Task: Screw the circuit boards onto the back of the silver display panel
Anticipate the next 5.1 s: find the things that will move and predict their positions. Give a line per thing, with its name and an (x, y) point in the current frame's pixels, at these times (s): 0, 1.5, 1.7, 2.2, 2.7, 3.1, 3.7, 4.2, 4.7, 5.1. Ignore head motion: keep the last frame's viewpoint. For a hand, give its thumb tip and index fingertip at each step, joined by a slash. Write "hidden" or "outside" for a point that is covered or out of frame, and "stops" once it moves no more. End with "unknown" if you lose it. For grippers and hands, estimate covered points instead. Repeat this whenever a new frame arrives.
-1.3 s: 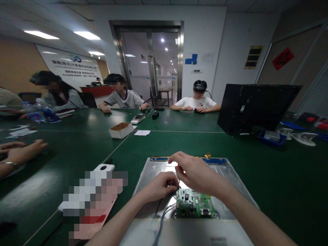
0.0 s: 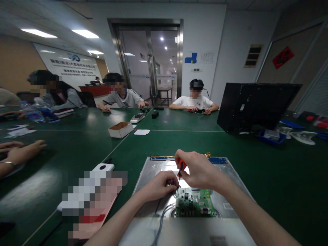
right hand: (183, 174)/(177, 165) (178, 179)/(176, 173) (172, 179)/(178, 172) (176, 171)/(177, 166) (172, 172)/(181, 172) (177, 170)/(180, 165) (178, 172)/(180, 166) (178, 173)/(180, 166) (179, 172)/(178, 164) (173, 168)/(181, 166)

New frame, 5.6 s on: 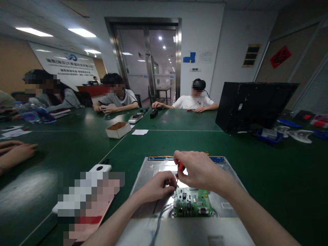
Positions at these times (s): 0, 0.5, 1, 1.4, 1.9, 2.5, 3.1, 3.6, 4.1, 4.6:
right hand: (180, 174)/(177, 166) (170, 169)/(177, 170) (178, 176)/(173, 169) (170, 172)/(177, 169) (180, 176)/(175, 168) (175, 170)/(177, 168) (171, 173)/(176, 169) (178, 175)/(176, 167) (176, 169)/(178, 167) (173, 168)/(178, 165)

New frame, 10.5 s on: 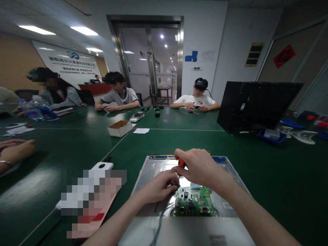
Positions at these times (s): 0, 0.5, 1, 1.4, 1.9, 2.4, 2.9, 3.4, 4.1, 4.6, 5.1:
red-handled screwdriver: (181, 165) (181, 163) (181, 164) (180, 165) (180, 164) (180, 164) (181, 163) (182, 160) (185, 158) (186, 158) (187, 156)
left hand: (175, 188)/(178, 189) (175, 187)/(177, 187) (175, 188)/(177, 187) (175, 188)/(177, 188) (176, 187)/(178, 187) (175, 188)/(177, 188) (175, 189)/(176, 188) (172, 186)/(176, 185) (173, 180)/(179, 178) (169, 177)/(172, 180) (166, 198)/(173, 200)
right hand: (176, 168)/(178, 162) (177, 165)/(180, 161) (180, 168)/(178, 162) (179, 167)/(177, 163) (181, 168)/(178, 163) (176, 168)/(178, 163) (175, 165)/(177, 159) (177, 163)/(180, 158) (178, 161)/(182, 156) (179, 161)/(183, 156) (181, 159)/(184, 154)

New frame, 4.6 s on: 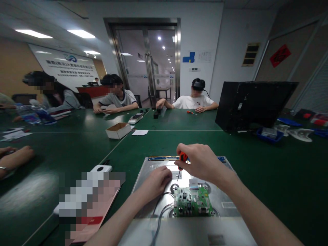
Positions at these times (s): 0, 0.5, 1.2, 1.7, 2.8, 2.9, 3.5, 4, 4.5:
red-handled screwdriver: (183, 159) (184, 157) (183, 160) (183, 161) (184, 166) (184, 167) (185, 169) (181, 186) (177, 190)
left hand: (168, 178)/(171, 181) (164, 200)/(172, 201) (174, 210)/(179, 213) (174, 215)/(179, 217) (174, 217)/(180, 216) (174, 216)/(180, 217) (172, 214)/(179, 217) (173, 215)/(179, 218) (171, 214)/(179, 215)
right hand: (177, 162)/(180, 157) (178, 161)/(182, 155) (176, 165)/(179, 157) (176, 165)/(179, 158) (178, 174)/(178, 165) (178, 175)/(178, 166) (179, 180)/(177, 170) (176, 198)/(171, 188) (176, 198)/(173, 195)

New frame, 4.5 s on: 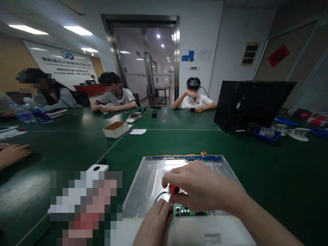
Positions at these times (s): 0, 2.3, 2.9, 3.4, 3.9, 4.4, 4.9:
left hand: (169, 214)/(176, 214) (175, 216)/(174, 204) unknown
right hand: (173, 198)/(170, 194) (174, 204)/(169, 194) (170, 205)/(170, 194) (171, 200)/(169, 191) (178, 205)/(168, 194) (169, 201)/(173, 195) (172, 198)/(171, 190)

